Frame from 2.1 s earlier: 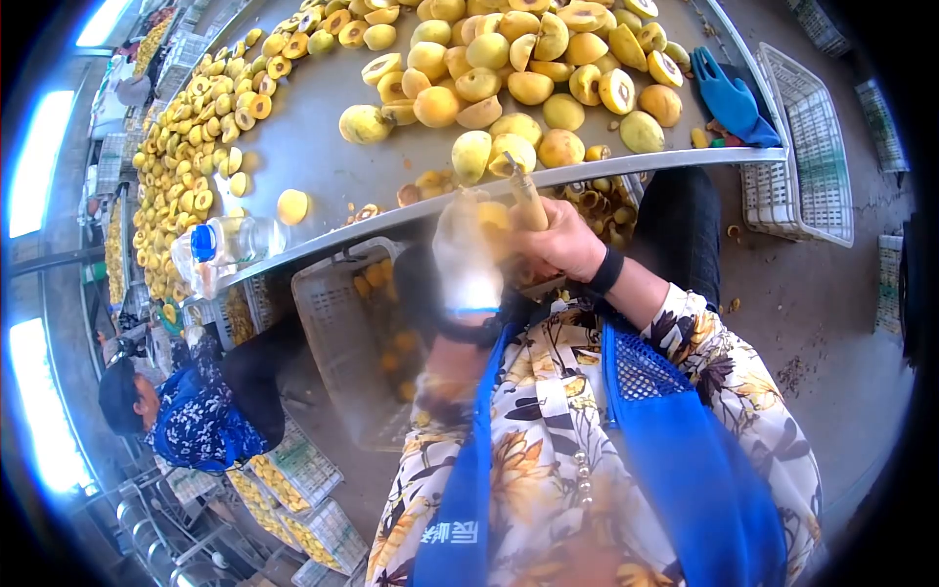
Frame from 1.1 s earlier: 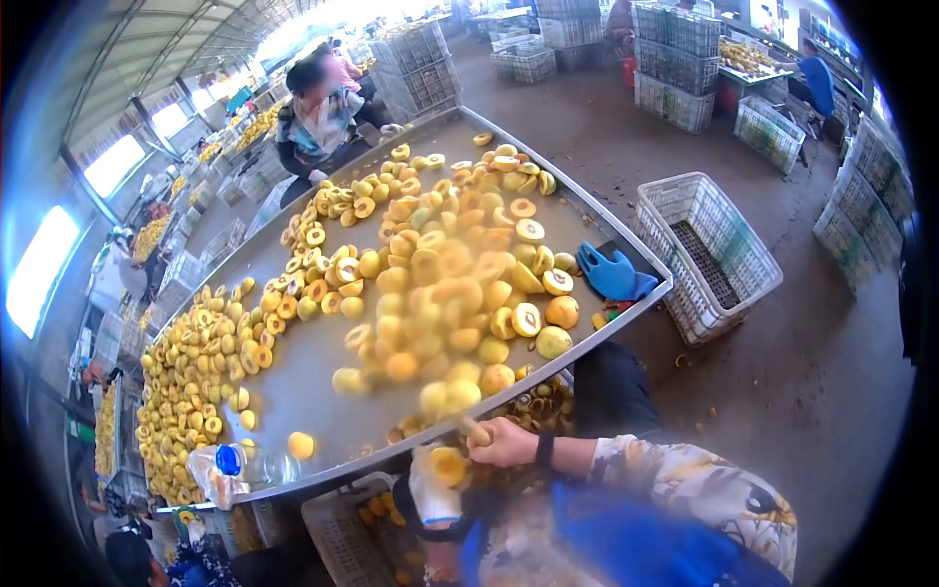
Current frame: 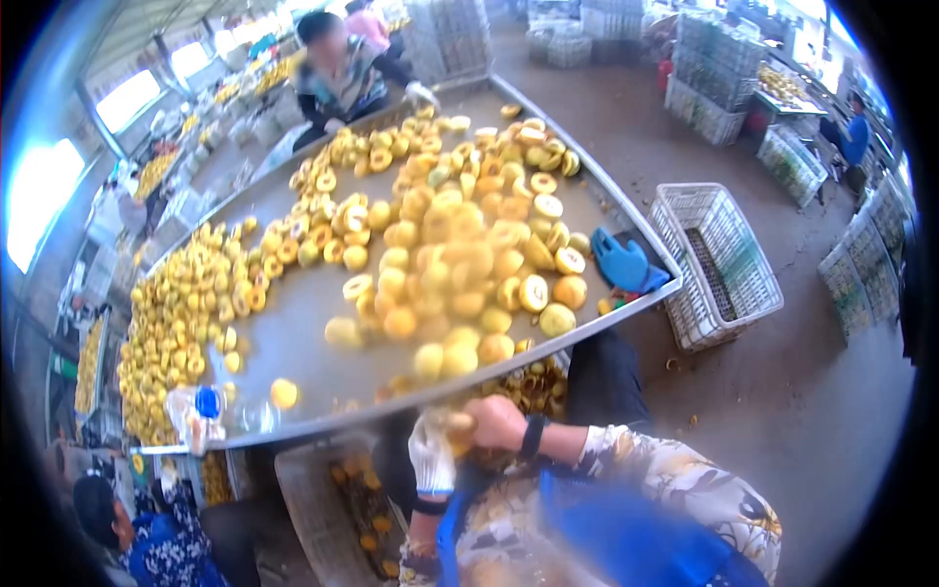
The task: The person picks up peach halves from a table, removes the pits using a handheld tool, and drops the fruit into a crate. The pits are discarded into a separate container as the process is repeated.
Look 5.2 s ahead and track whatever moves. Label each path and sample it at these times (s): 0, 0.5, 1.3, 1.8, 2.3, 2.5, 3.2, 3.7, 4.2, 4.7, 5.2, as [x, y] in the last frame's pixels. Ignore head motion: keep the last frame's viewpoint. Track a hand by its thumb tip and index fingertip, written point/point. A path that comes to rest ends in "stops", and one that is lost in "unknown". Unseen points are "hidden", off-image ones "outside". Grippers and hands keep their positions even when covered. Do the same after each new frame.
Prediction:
wooden-handled pitting tool: [461, 420] [473, 410] [494, 416] [487, 395] [487, 389] [496, 389] [437, 387] [443, 410] [453, 430] [454, 436] [450, 440]
yellow peach half: [456, 433] [438, 436] hidden hidden hidden hidden hidden hidden hidden hidden hidden
yellow peach half: [283, 393] [283, 393] [288, 390] [303, 386] [335, 370] [352, 362] [420, 396] [420, 403] [424, 416] [437, 410] [440, 410]
left hand: [431, 419]/[446, 419] [401, 424]/[422, 423] [294, 395]/[279, 386] [304, 387]/[292, 381] [364, 356]/[344, 346] [347, 345]/[347, 342] [388, 396]/[404, 380] [401, 399]/[400, 384] [405, 388]/[421, 388] [420, 397]/[424, 397] [415, 394]/[430, 396]
right hand: [461, 431]/[472, 425] [464, 440]/[469, 435] [492, 424]/[492, 413] [482, 416]/[490, 390] [484, 411]/[487, 384] [489, 410]/[494, 382] [433, 408]/[438, 387] [451, 430]/[456, 411] [455, 446]/[463, 432] [453, 454]/[449, 443] [448, 461]/[447, 458]

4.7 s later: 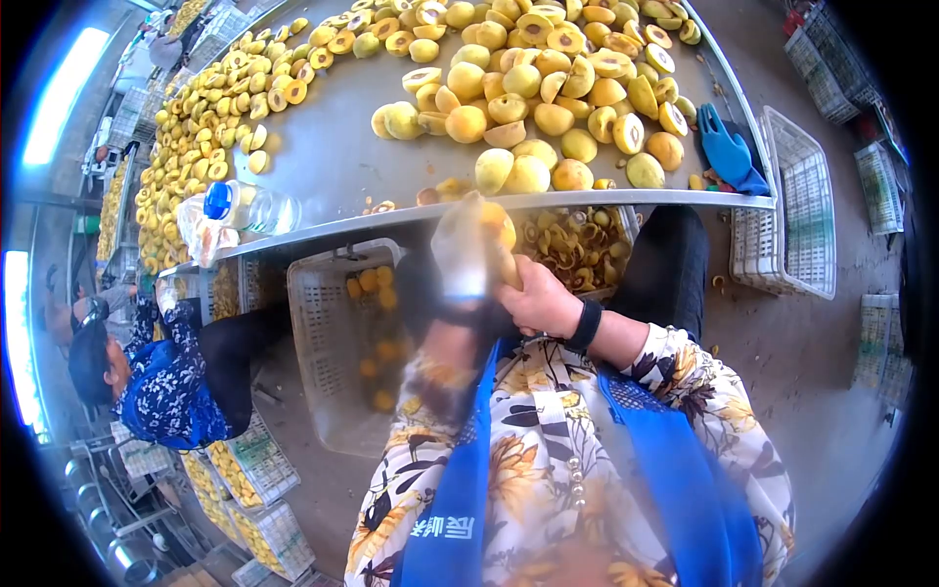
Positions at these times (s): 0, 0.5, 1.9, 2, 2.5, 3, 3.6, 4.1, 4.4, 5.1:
wooden-handled pitting tool: [506, 264] [505, 268] [520, 235] [524, 233] [514, 250] [549, 199] [517, 245] [520, 248] [525, 250] [523, 263]
yellow peach half: [494, 169] [494, 169] [492, 205] [500, 203] [495, 223] [512, 209] [502, 221] [504, 232] [510, 228] [510, 242]
left hand: [477, 206]/[481, 209] [474, 201]/[489, 208] [458, 198]/[472, 185] [483, 201]/[479, 183] [499, 214]/[508, 209] [468, 206]/[491, 186] [490, 214]/[485, 196] [480, 210]/[494, 204] [495, 223]/[491, 205] [501, 215]/[513, 218]
right hand: [499, 287]/[498, 272] [495, 294]/[494, 290] [522, 262]/[535, 247] [528, 262]/[540, 247] [523, 275]/[534, 258] [521, 223]/[535, 193] [520, 275]/[532, 264] [525, 279]/[534, 264] [535, 282]/[544, 263] [533, 290]/[540, 274]

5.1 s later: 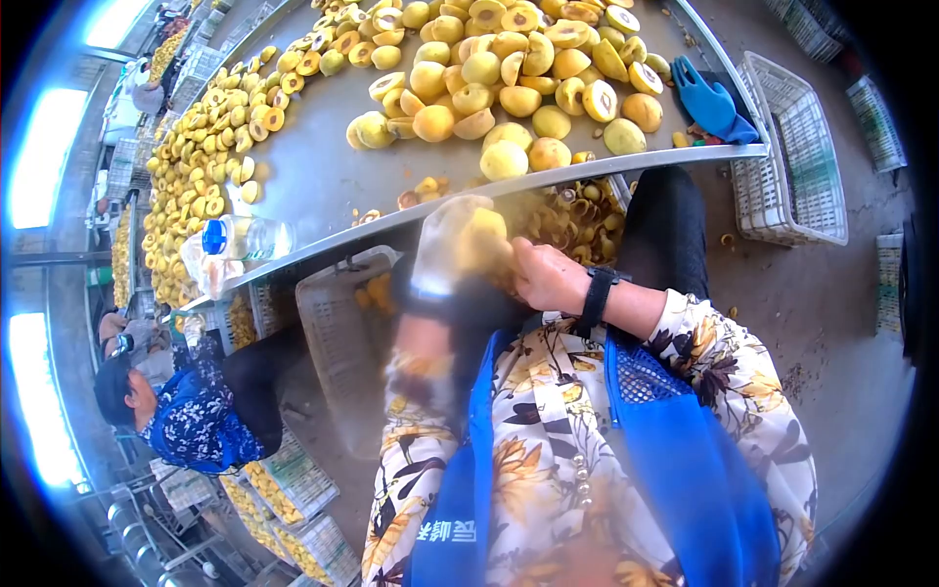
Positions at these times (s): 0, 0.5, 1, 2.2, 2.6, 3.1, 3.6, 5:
wooden-handled pitting tool: [502, 251] [503, 247] [497, 253] [481, 264] [481, 263] [486, 269] [538, 246] [558, 253]
yellow peach half: [486, 232] [490, 218] [481, 225] [484, 226] [473, 231] [477, 229] [442, 241] hidden
orange-yellow peach half: [433, 123] [433, 123] [433, 123] [433, 123] [433, 123] [433, 123] [433, 123] [536, 193]
left hand: [469, 207]/[485, 208] [475, 198]/[485, 197] [461, 208]/[463, 201] [461, 210]/[466, 202] [439, 211]/[456, 207] [442, 212]/[463, 207] [401, 220]/[437, 210] [553, 188]/[532, 168]
right hand: [516, 277]/[521, 260] [506, 271]/[505, 264] [495, 286]/[487, 276] [479, 295]/[477, 281] [484, 291]/[486, 278] [488, 290]/[488, 269] [534, 263]/[543, 252] [567, 286]/[558, 254]

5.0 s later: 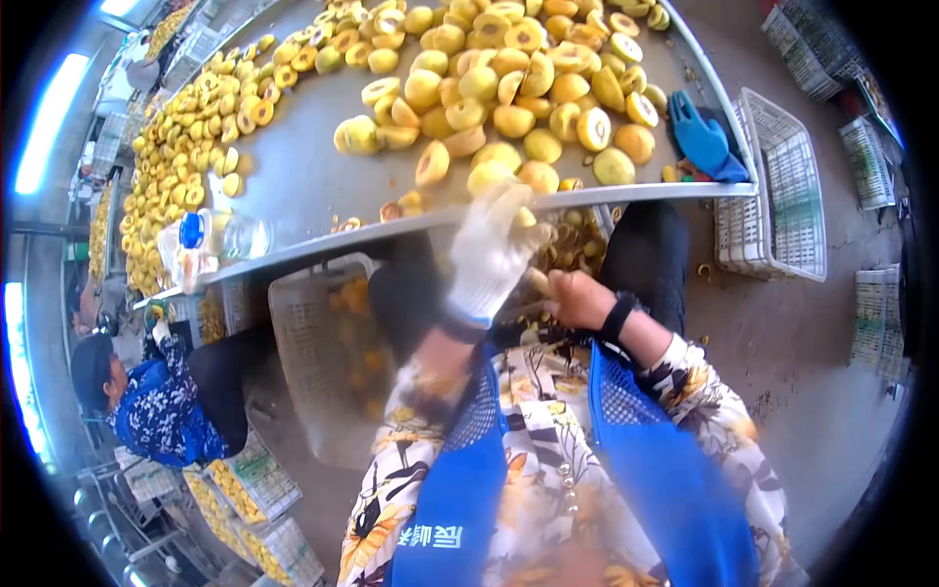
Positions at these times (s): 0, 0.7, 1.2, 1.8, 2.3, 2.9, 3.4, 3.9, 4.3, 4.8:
wooden-handled pitting tool: [537, 280] [569, 199] [531, 190] [494, 235] [497, 240] [489, 265] [519, 253] [561, 250] [534, 240] [513, 230]
orange-yellow peach half: [519, 217] [457, 181] [472, 191] [470, 216] [473, 217] [487, 227] [345, 256] hidden hidden hidden
yellow peach half: [490, 181] [490, 181] [490, 181] [490, 181] [490, 181] [490, 181] [490, 181] [491, 173] [455, 211] [482, 231]
left hand: [541, 219]/[521, 197] [483, 201]/[460, 150] [443, 195]/[474, 178] [427, 196]/[465, 187] [421, 184]/[468, 178] [470, 201]/[472, 203] [320, 237]/[336, 230] [520, 184]/[489, 161] [404, 183]/[460, 173] [453, 216]/[483, 205]
right hand: [543, 314]/[537, 280] [548, 217]/[552, 209] [511, 203]/[517, 190] [491, 266]/[511, 252] [488, 269]/[490, 244] [479, 293]/[477, 290] [512, 283]/[510, 282] [549, 264]/[558, 263] [526, 263]/[539, 245] [501, 248]/[514, 208]

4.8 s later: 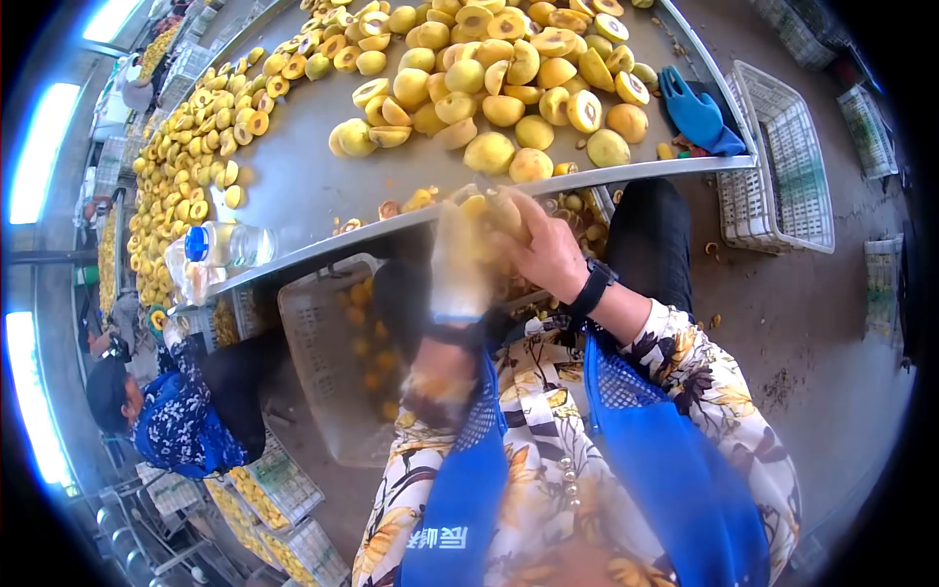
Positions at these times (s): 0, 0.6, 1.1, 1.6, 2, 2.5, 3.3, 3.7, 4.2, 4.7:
wooden-handled pitting tool: [506, 216] [505, 235] [495, 261] [486, 252] [492, 258] [485, 260] [523, 204] [546, 201] [580, 212] [509, 219]
yellow peach half: [478, 220] [481, 214] [478, 236] [474, 218] [487, 224] [480, 221] [457, 228] [349, 293] hidden hidden
yellow peach half: [489, 153] [489, 153] [489, 153] [489, 153] [489, 153] [489, 153] [489, 153] [489, 153] [494, 140] [450, 197]
left hand: [444, 207]/[475, 194] [465, 213]/[455, 192] [460, 204]/[483, 207] [454, 189]/[467, 193] [477, 198]/[480, 197] [446, 196]/[472, 202] [431, 210]/[444, 202] [343, 276]/[332, 277] [498, 165]/[510, 138] [412, 175]/[453, 165]
right hand: [496, 235]/[506, 195] [517, 265]/[526, 247] [500, 287]/[510, 273] [482, 287]/[481, 281] [488, 301]/[488, 294] [479, 295]/[481, 288] [499, 232]/[507, 216] [524, 223]/[529, 224] [559, 231]/[566, 228] [506, 240]/[522, 225]

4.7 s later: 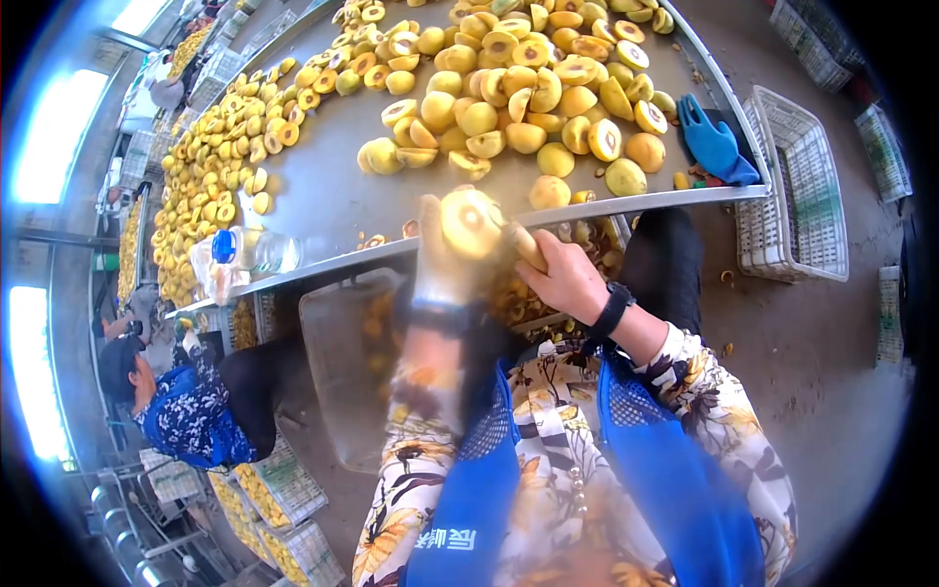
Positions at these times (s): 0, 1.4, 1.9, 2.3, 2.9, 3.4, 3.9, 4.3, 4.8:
wooden-handled pitting tool: [525, 245] [509, 290] [511, 292] [505, 296] [560, 269] [515, 214] [497, 264] [497, 273] [503, 284]
yellow peach half: [471, 222] [503, 251] [515, 255] [441, 251] hidden hidden hidden hidden hidden
yellow peach half: [469, 164] [469, 164] [469, 164] [469, 164] [472, 165] [471, 237] [446, 255] [464, 257] [466, 277]
left hand: [436, 200]/[475, 191] [490, 234]/[481, 219] [496, 219]/[505, 226] [412, 235]/[439, 234] [476, 156]/[457, 151] [473, 239]/[460, 199] [406, 232]/[450, 226] [435, 232]/[449, 229] [450, 207]/[485, 245]
right hand: [522, 265]/[538, 252] [503, 315]/[500, 304] [499, 317]/[498, 316] [498, 324]/[495, 322] [544, 291]/[547, 292] [498, 244]/[502, 208] [483, 282]/[490, 275] [505, 299]/[519, 287] [514, 304]/[520, 292]

